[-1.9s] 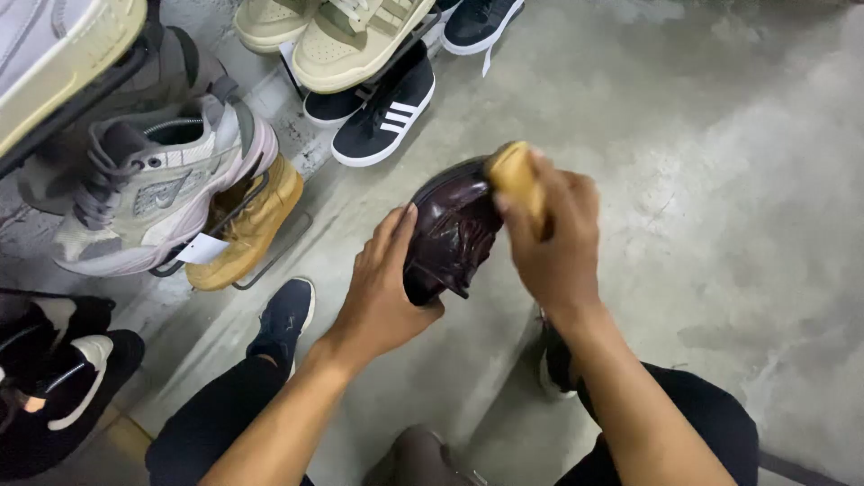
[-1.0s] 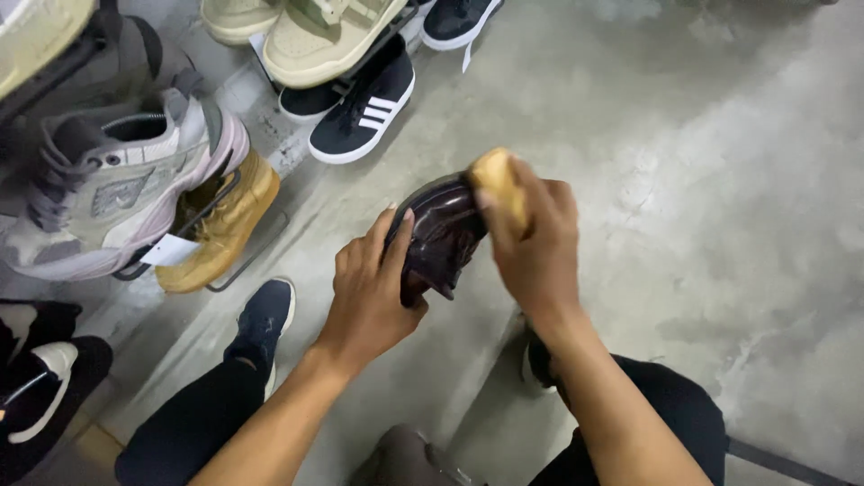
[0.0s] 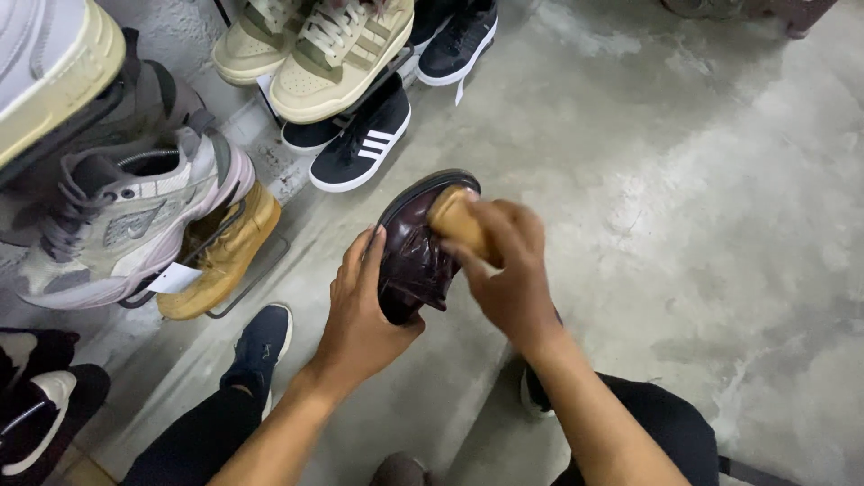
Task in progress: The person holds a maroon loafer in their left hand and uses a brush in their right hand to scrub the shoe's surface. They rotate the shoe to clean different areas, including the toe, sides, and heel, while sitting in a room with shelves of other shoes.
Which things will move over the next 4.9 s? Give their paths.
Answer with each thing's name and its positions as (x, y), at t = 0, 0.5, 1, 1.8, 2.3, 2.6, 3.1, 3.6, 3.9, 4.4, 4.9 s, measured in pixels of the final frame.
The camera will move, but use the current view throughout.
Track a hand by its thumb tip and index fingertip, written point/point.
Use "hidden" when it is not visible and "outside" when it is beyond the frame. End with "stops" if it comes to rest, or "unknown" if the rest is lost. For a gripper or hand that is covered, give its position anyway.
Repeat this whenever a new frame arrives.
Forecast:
maroon leather loafer: (417, 251) (413, 246) (422, 246) (409, 257) (417, 269) (422, 272) (415, 272) (409, 261) (419, 267) (420, 270) (420, 258)
wooden shoe brush: (463, 223) (455, 227) (473, 216) (471, 223) (470, 221) (469, 225) (452, 241) (452, 249) (478, 226) (478, 222) (485, 217)
left hand: (410, 317)/(383, 224) (406, 316)/(375, 220) (413, 316)/(379, 224) (413, 316)/(392, 234) (420, 312)/(410, 249) (427, 319)/(409, 250) (420, 319)/(401, 248) (423, 313)/(398, 240) (429, 321)/(402, 239) (435, 325)/(406, 244) (413, 334)/(389, 239)
right hand: (450, 241)/(472, 194) (444, 250)/(456, 206) (462, 235)/(483, 194) (456, 245)/(480, 200) (456, 241)/(484, 194) (450, 241)/(474, 195) (438, 263)/(458, 211) (438, 270)/(456, 222) (465, 245)/(488, 199) (468, 236)/(492, 192) (471, 234)/(498, 185)

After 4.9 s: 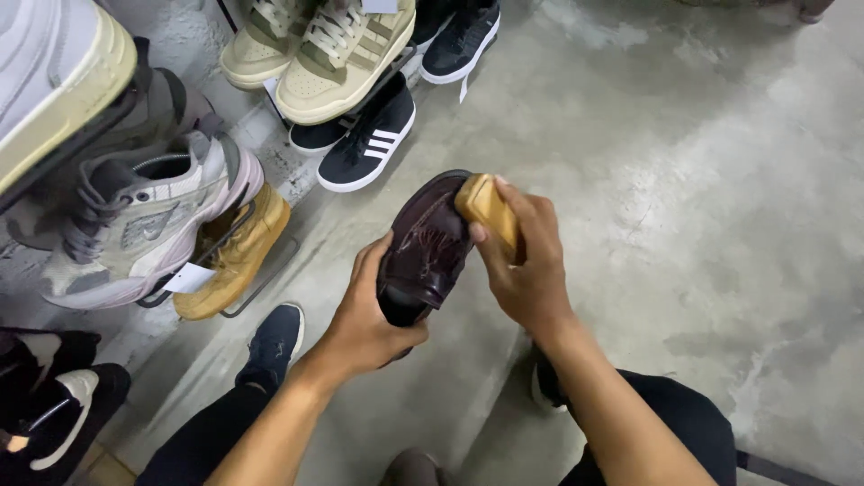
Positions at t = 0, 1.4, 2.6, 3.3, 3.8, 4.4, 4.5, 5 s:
maroon leather loafer: (425, 254) (423, 251) (431, 270) (425, 264) (417, 261) (395, 252) (390, 249) (375, 234)
wooden shoe brush: (489, 212) (481, 210) (471, 217) (501, 198) (474, 214) (432, 259) (412, 287) (398, 281)
left hand: (420, 329)/(395, 236) (413, 320)/(389, 228) (419, 335)/(406, 241) (423, 321)/(407, 229) (423, 303)/(398, 230) (380, 244)/(394, 217) (379, 239)/(395, 219) (360, 221)/(357, 207)
right hand: (475, 229)/(501, 179) (471, 230)/(490, 191) (466, 233)/(477, 192) (491, 210)/(516, 167) (466, 231)/(490, 188) (425, 281)/(439, 223) (405, 310)/(412, 254) (403, 304)/(399, 255)

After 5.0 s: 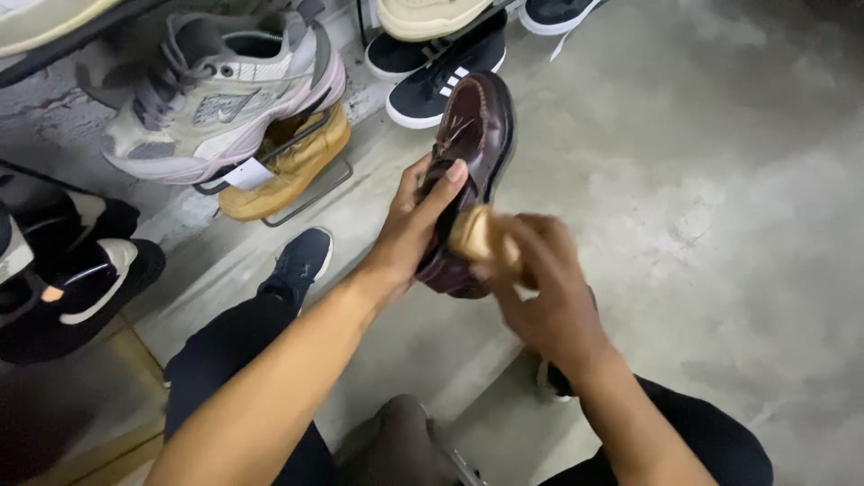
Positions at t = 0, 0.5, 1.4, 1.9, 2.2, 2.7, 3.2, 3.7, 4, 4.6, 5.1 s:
maroon leather loafer: (468, 182) (433, 173) (427, 168) (449, 171) (457, 169) (444, 179) (466, 173) (492, 198) (500, 218) (507, 216) (500, 223)
wooden shoe brush: (483, 239) (484, 238) (491, 227) (488, 229) (519, 214) (486, 240) (468, 269) (600, 198) (603, 181) (578, 195) (547, 202)
left hand: (468, 163)/(448, 148) (435, 140)/(408, 144) (429, 140)/(400, 143) (449, 149)/(424, 150) (451, 148)/(432, 147) (440, 146)/(419, 155) (454, 154)/(446, 157) (475, 169)/(504, 182) (516, 259)/(482, 182) (497, 284)/(483, 178) (484, 290)/(483, 187)
right hand: (479, 265)/(494, 212) (475, 255)/(493, 203) (483, 250)/(504, 198) (473, 252)/(492, 199) (507, 235)/(528, 184) (468, 264)/(494, 212) (462, 297)/(476, 244) (569, 208)/(610, 166) (561, 197)/(613, 157) (544, 211)/(589, 164) (520, 223)/(550, 175)

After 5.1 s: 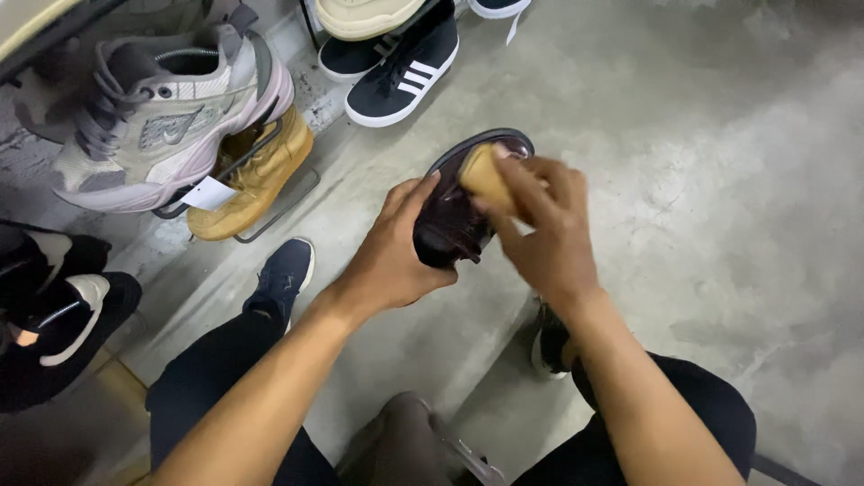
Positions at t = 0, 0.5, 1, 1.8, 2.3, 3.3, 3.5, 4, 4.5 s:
maroon leather loafer: (456, 205) (430, 177) (411, 201) (456, 222) (485, 244) (416, 204) (388, 186) (345, 215) (353, 236)
wooden shoe brush: (491, 178) (520, 191) (447, 303) (428, 303) (428, 303) (428, 303) (428, 303) (428, 303) (439, 273)
left hand: (449, 272)/(437, 171) (400, 257)/(393, 153) (381, 266)/(386, 176) (410, 284)/(435, 196) (428, 287)/(467, 213) (401, 186)/(401, 187) (375, 168)/(376, 171) (336, 191)/(334, 190) (348, 214)/(346, 211)
right hand: (477, 203)/(496, 152) (503, 189)/(532, 171) (436, 311)/(447, 296) (539, 176)/(491, 179) (506, 246)/(526, 207) (424, 300)/(486, 260) (441, 290)/(463, 240) (466, 289)/(473, 287) (437, 304)/(461, 292)

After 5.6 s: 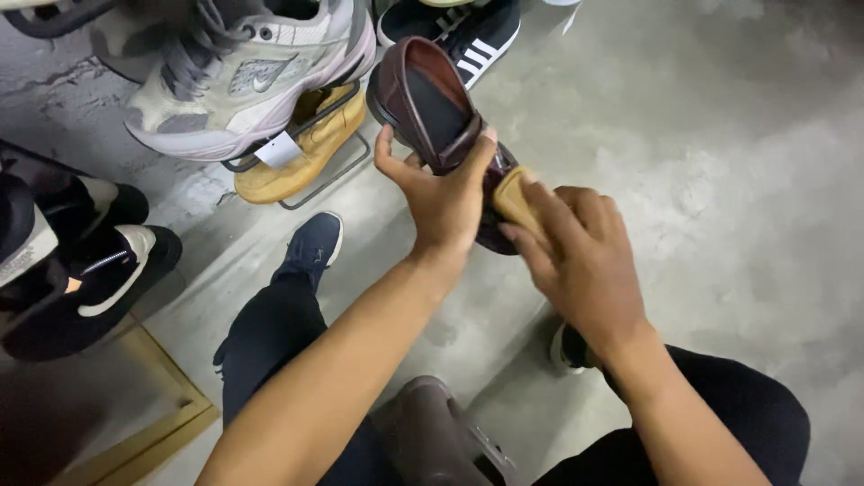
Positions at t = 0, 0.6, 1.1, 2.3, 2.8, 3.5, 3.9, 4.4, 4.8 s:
maroon leather loafer: (452, 138) (459, 140) (482, 154) (520, 196) (516, 197) (500, 181) (481, 176) (497, 183) (503, 187)
wooden shoe brush: (520, 205) (628, 160) (715, 167) (790, 143) outside hidden hidden outside outside
left hand: (492, 143)/(388, 133) (489, 135)/(386, 131) (512, 126)/(429, 108) (533, 128)/(505, 139) (531, 132)/(508, 144) (508, 116)/(492, 141) (479, 108)/(467, 133) (485, 115)/(503, 134) (493, 113)/(503, 140)
right hand: (509, 225)/(527, 188) (530, 214)/(549, 180) (549, 216)/(569, 177) (578, 193)/(610, 155) (546, 216)/(579, 176) (544, 227)/(568, 185) (525, 272)/(533, 236) (551, 264)/(573, 215) (545, 302)/(565, 245)

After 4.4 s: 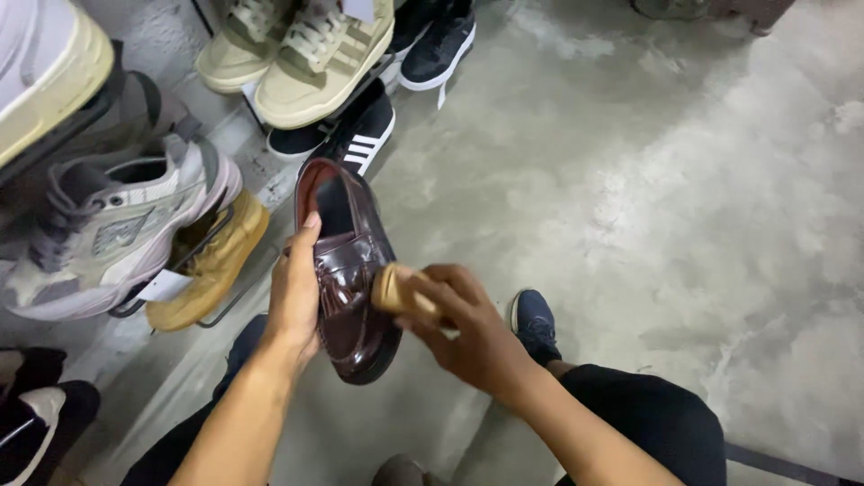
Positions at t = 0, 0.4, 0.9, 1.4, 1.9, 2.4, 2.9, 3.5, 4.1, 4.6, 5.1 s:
maroon leather loafer: (347, 267) (354, 269) (364, 268) (367, 258) (333, 242) (339, 240) (350, 247) (342, 248) (351, 247) (359, 255) (357, 273)
wooden shoe brush: (406, 294) (398, 328) (440, 281) (434, 279) (387, 307) (406, 277) (407, 283) (391, 308) (416, 272) (417, 279) (417, 282)
left hand: (313, 217)/(344, 224) (317, 215)/(349, 228) (359, 234)/(358, 242) (385, 227)/(369, 229) (350, 219)/(331, 226) (354, 215)/(339, 220) (368, 222)/(350, 229) (371, 236)/(330, 225) (354, 236)/(346, 220) (371, 233)/(355, 233) (363, 259)/(358, 257)
right hand: (405, 327)/(404, 282) (396, 365)/(393, 312) (444, 271)/(444, 234) (430, 291)/(448, 244) (388, 330)/(378, 284) (401, 294)/(400, 252) (412, 307)/(407, 260) (396, 328)/(390, 289) (420, 294)/(415, 253) (419, 304)/(412, 264) (419, 305)/(411, 266)

